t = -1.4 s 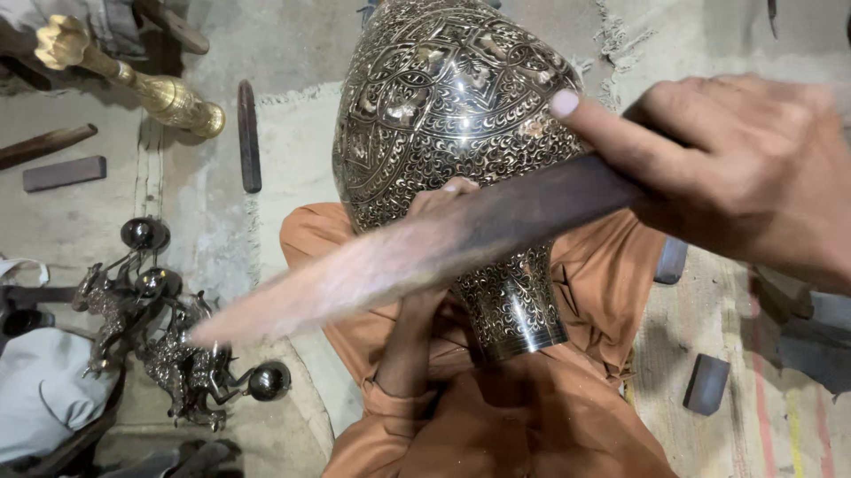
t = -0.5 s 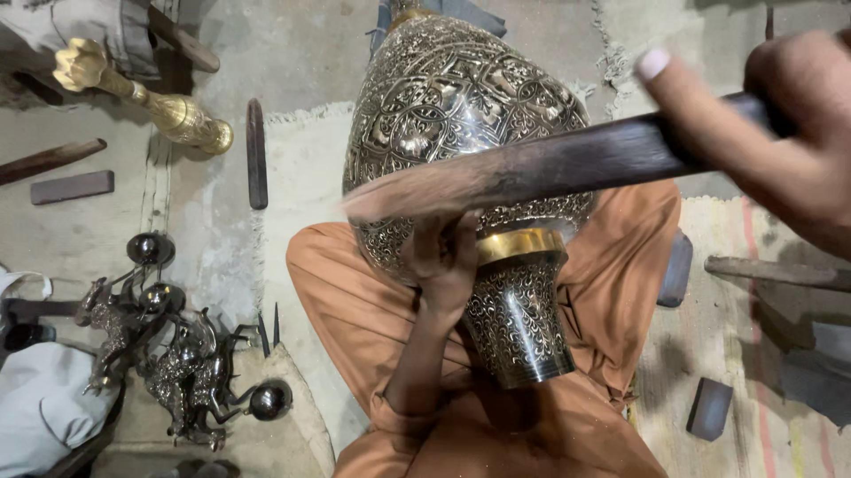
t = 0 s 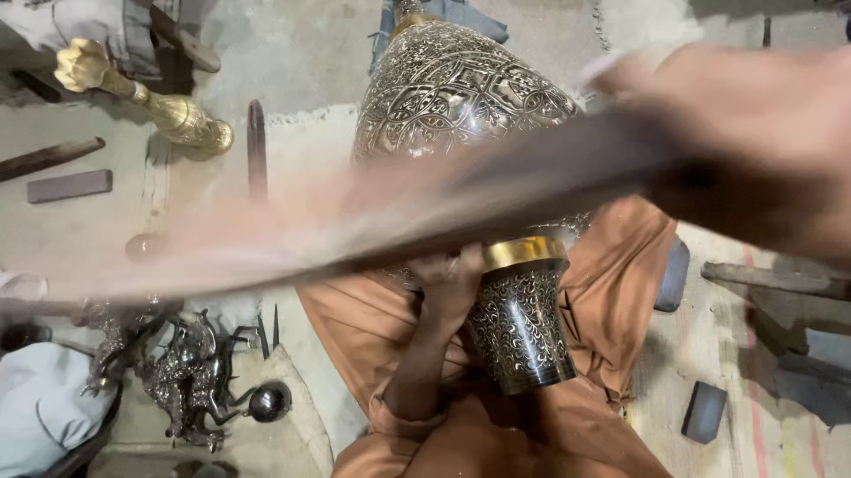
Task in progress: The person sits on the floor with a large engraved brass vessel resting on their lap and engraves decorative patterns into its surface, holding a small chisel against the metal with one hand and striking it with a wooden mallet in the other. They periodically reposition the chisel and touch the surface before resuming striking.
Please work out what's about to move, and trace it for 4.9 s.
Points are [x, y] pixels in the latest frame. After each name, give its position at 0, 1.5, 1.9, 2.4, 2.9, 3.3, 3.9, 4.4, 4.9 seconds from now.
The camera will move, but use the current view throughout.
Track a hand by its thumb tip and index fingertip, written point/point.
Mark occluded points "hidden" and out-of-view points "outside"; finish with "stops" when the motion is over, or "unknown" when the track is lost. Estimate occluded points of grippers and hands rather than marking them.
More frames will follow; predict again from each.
flat dark wooden mallet stick: [452, 199] [521, 182] [729, 83] [703, 96] [765, 82] [656, 127] [582, 143] [651, 116] [729, 89]
small reddish-brown chisel: hidden hidden [471, 161] [504, 165] [498, 167] stops
left hand: [474, 227]/[468, 227] [470, 224]/[461, 212] [483, 190]/[479, 139] [497, 196]/[523, 149] [493, 194]/[515, 149] [491, 193]/[513, 151] [486, 195]/[504, 167] [485, 192]/[504, 157] [484, 198]/[507, 165]
right hand: [647, 146]/[587, 117] [653, 147]/[579, 118] [683, 209]/[719, 161] [716, 187]/[735, 163] [714, 166]/[732, 147] [697, 176]/[704, 147] [686, 172]/[732, 107] [692, 173]/[712, 97] [669, 194]/[698, 116]

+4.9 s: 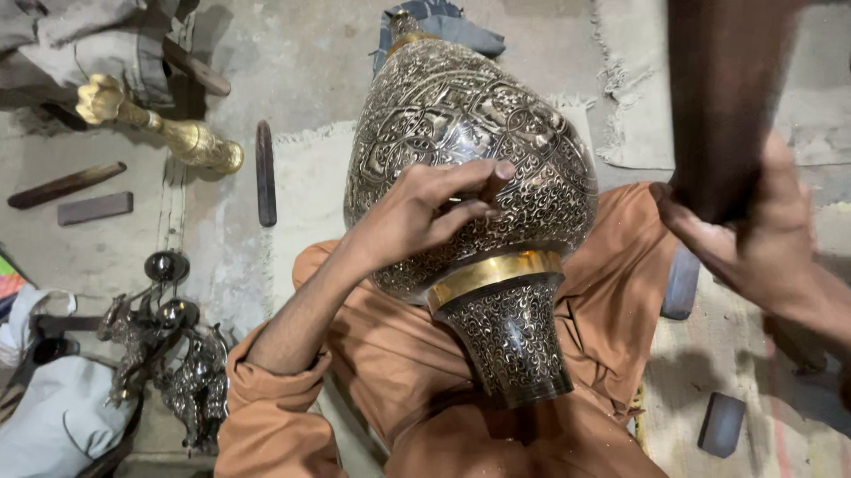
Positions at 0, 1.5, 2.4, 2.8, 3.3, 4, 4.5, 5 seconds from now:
flat dark wooden mallet stick: [729, 93] [662, 119] [801, 157] [622, 164] [778, 140] [597, 176] [803, 163] [712, 138]
small reddish-brown chisel: [496, 183] [483, 154] [517, 180] [519, 182] [524, 184] [520, 188] [528, 178] [524, 187]
left hand: [485, 209]/[507, 176] [486, 191]/[501, 135] [495, 212]/[534, 169] [498, 215]/[538, 175] [501, 217]/[544, 174] [506, 221]/[541, 186] [507, 213]/[547, 171] [501, 221]/[543, 180]
right hand: [674, 201]/[698, 122] [701, 208]/[749, 135] [708, 179]/[732, 161] [658, 211]/[683, 158] [667, 203]/[701, 167] [676, 218]/[687, 187] [697, 197]/[746, 150] [663, 207]/[695, 169]

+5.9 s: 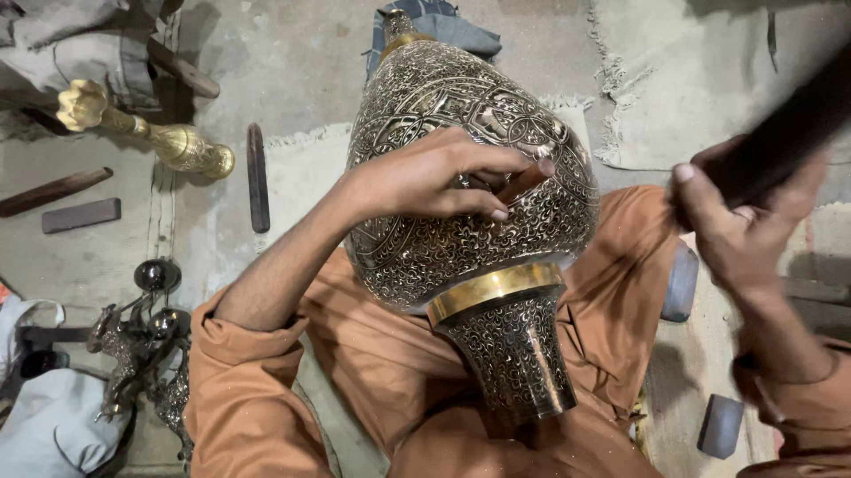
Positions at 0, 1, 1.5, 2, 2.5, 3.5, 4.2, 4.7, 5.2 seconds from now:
flat dark wooden mallet stick: [782, 139] [635, 133] [587, 159] [645, 121] [642, 103] [578, 118] [680, 50] [572, 95] [777, 38]
small reddish-brown chisel: [525, 182] [522, 180] [518, 178] [486, 156] [487, 159] [489, 156] [473, 147] [478, 151] [482, 145]
left hand: [506, 221]/[545, 177] [502, 214]/[539, 174] [502, 212]/[532, 177] [488, 197]/[507, 147] [485, 193]/[505, 140] [484, 190]/[502, 143] [476, 181]/[487, 144] [478, 183]/[491, 141] [478, 186]/[491, 134]
right hand: [665, 191]/[688, 171] [673, 185]/[701, 157] [663, 196]/[694, 157] [696, 196]/[727, 119] [708, 156]/[714, 86] [669, 174]/[661, 91] [683, 124]/[708, 14] [683, 125]/[678, 79] [670, 122]/[687, 93]

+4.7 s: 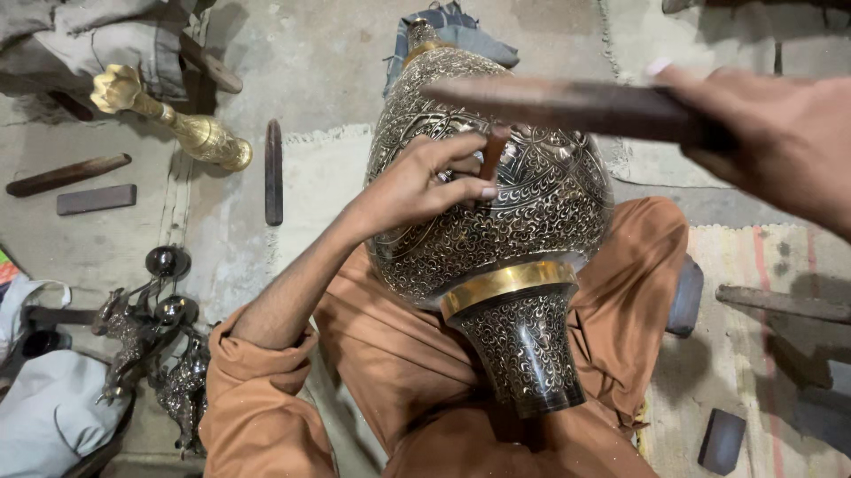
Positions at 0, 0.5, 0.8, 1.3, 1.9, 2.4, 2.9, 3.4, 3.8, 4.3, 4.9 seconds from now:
flat dark wooden mallet stick: [585, 109] [785, 63] [735, 77] [570, 117] [600, 110] [758, 118] [671, 189] [662, 176] [624, 224] [622, 221] [654, 203]
small reddish-brown chisel: [492, 157] [496, 152] [496, 154] [495, 164] [495, 169] [288, 178] [342, 224] [360, 204] [346, 189] [343, 195] [325, 193]
left hand: [490, 187]/[505, 149] [490, 191]/[505, 142] [489, 190]/[505, 142] [487, 198]/[508, 152] [488, 204]/[508, 171] [316, 189]/[295, 165] [351, 208]/[362, 203] [365, 183]/[398, 181] [360, 177]/[388, 175] [360, 183]/[384, 183] [349, 185]/[346, 186]
right hand: [692, 143]/[689, 98] [680, 139]/[697, 112] [660, 144]/[676, 73] [654, 174]/[660, 100] [661, 184]/[660, 107] [686, 203]/[703, 186] [647, 231]/[639, 220] [627, 216]/[624, 223] [592, 255]/[586, 254] [593, 254]/[582, 243] [621, 239]/[614, 226]

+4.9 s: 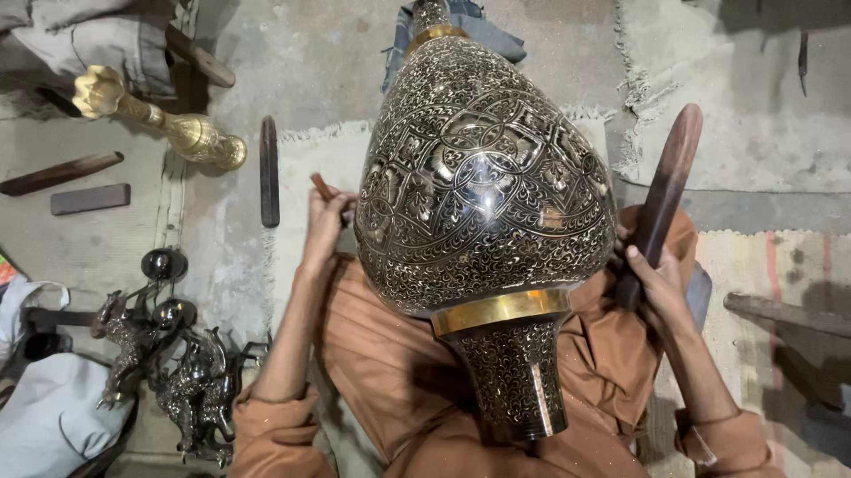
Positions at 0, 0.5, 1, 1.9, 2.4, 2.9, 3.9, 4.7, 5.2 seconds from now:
flat dark wooden mallet stick: [662, 202] [724, 205] [695, 201] [669, 176] [788, 203] [794, 174] [680, 169] [630, 187] [727, 190]
small reddish-brown chisel: [323, 189] [444, 169] [543, 194] [544, 194] [548, 191] [545, 202] [553, 200] stops
left hand: [348, 180]/[345, 182] [448, 211]/[463, 140] [521, 230]/[562, 180] [526, 230]/[563, 190] [526, 230]/[580, 178] [514, 234]/[560, 196] [522, 236]/[570, 199] stops
right hand: [627, 238]/[620, 224] [671, 263]/[679, 241] [689, 276]/[714, 244] [704, 225]/[743, 189] [723, 201]/[761, 170] [671, 222]/[721, 175] [694, 216]/[716, 187] [676, 223]/[701, 189] [689, 212]/[713, 189]

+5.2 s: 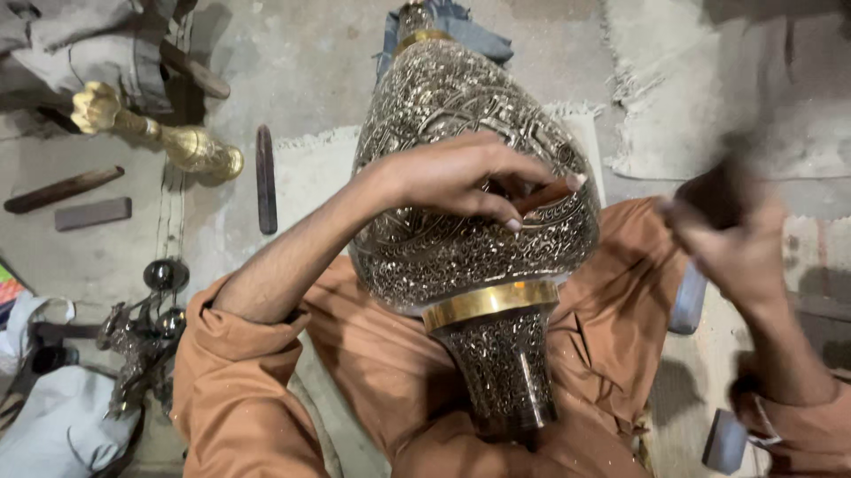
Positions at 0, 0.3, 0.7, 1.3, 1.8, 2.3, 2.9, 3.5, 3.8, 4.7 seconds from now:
flat dark wooden mallet stick: [718, 179] [699, 191] [721, 133] [661, 164] [758, 117] [636, 169] [628, 160] [756, 121] [643, 159] [689, 144]
small reddish-brown chisel: [548, 195] [547, 191] [548, 192] [546, 181] stops
left hand: [518, 232]/[566, 189] [519, 229]/[572, 181] [520, 229]/[570, 183] [521, 219]/[570, 169] [523, 214]/[572, 164] [520, 217]/[566, 174] [520, 215]/[562, 176] [518, 214]/[563, 167] [518, 215]/[564, 170] [511, 213]/[563, 173]
right hand: [682, 203]/[704, 180] [673, 205]/[703, 189] [666, 209]/[707, 166] [683, 223]/[717, 160] [706, 199]/[757, 164] [666, 209]/[704, 148] [672, 200]/[697, 157] [661, 200]/[696, 160] [657, 205]/[680, 168] [666, 220]/[694, 176]

